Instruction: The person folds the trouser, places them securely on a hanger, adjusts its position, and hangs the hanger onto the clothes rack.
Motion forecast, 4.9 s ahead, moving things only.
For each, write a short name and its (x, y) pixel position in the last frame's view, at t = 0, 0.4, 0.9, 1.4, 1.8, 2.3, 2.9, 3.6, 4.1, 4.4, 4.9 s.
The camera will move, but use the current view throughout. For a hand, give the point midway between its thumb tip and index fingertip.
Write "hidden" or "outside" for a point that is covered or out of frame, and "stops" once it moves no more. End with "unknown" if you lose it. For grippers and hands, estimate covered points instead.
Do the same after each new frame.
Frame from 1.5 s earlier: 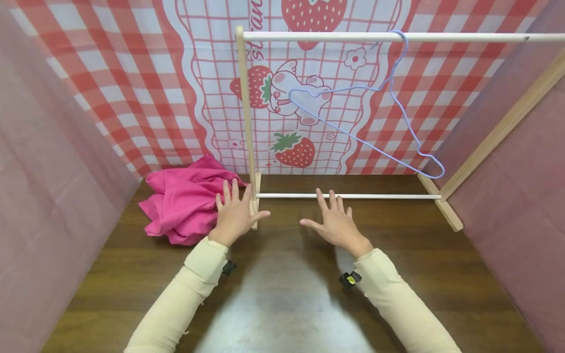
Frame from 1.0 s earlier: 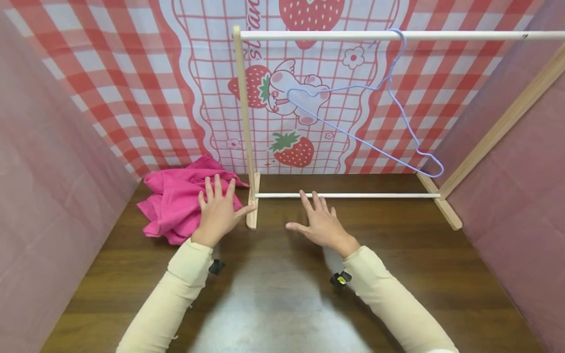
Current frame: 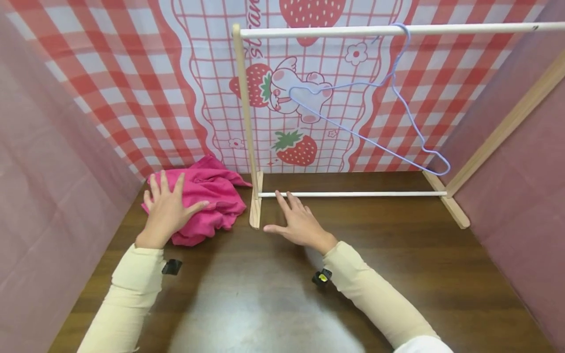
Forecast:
left hand: (202, 188) (181, 183) (169, 182) (171, 187) (178, 191) (181, 201) stops

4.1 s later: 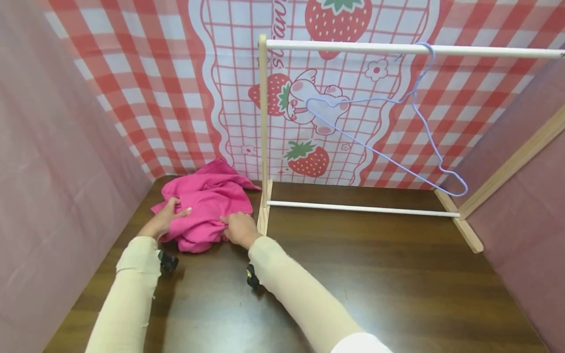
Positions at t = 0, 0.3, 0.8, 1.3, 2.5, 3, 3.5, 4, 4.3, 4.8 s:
pink trousers: (207, 206) (207, 206) (206, 207) (206, 210) (208, 215) (219, 223) (239, 229) (265, 235) (278, 239) (288, 250)
left hand: (194, 208) (193, 207) (192, 206) (193, 207) (194, 206) (204, 212) (225, 219) (251, 226) (267, 226) (285, 237)
right hand: (228, 222) (228, 223) (226, 223) (228, 224) (236, 222) (248, 231) (269, 235) (297, 239) (313, 243) (327, 253)

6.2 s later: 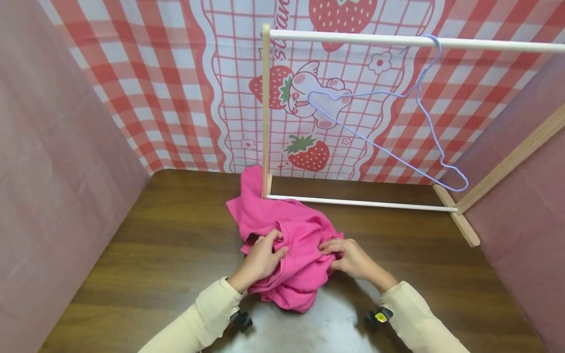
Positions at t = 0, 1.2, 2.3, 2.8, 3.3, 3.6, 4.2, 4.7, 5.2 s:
pink trousers: (290, 249) (293, 247) (293, 248) (292, 249) (293, 248) (293, 248) (294, 248) (302, 246) (304, 247)
left hand: (291, 244) (273, 233) (244, 203) (241, 203) (243, 201) (249, 201) (240, 206) (217, 208) (199, 213)
right hand: (328, 259) (343, 243) (341, 270) (336, 272) (330, 268) (332, 274) (353, 271) (395, 252) (413, 245)

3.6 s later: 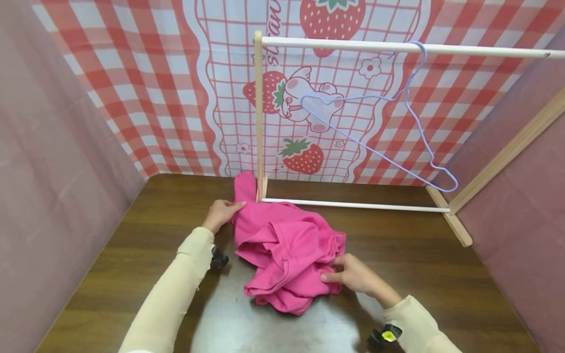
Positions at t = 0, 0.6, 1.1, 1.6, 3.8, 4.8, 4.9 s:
pink trousers: (288, 250) (289, 250) (297, 247) (299, 248) (300, 252) (293, 250) (294, 251)
left hand: (245, 204) (236, 209) (213, 211) (195, 216) (191, 226) (186, 229) (187, 228)
right hand: (327, 275) (347, 272) (389, 252) (406, 245) (418, 247) (376, 259) (390, 249)

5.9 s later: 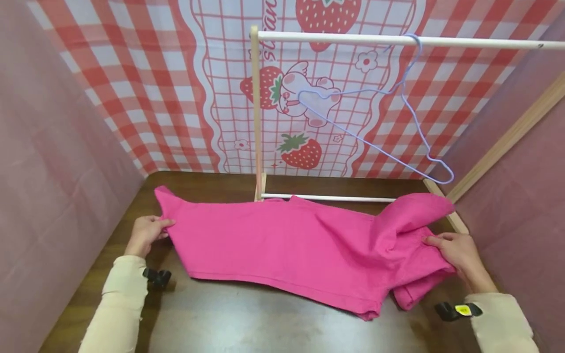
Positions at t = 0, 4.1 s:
left hand: (179, 221) (139, 234)

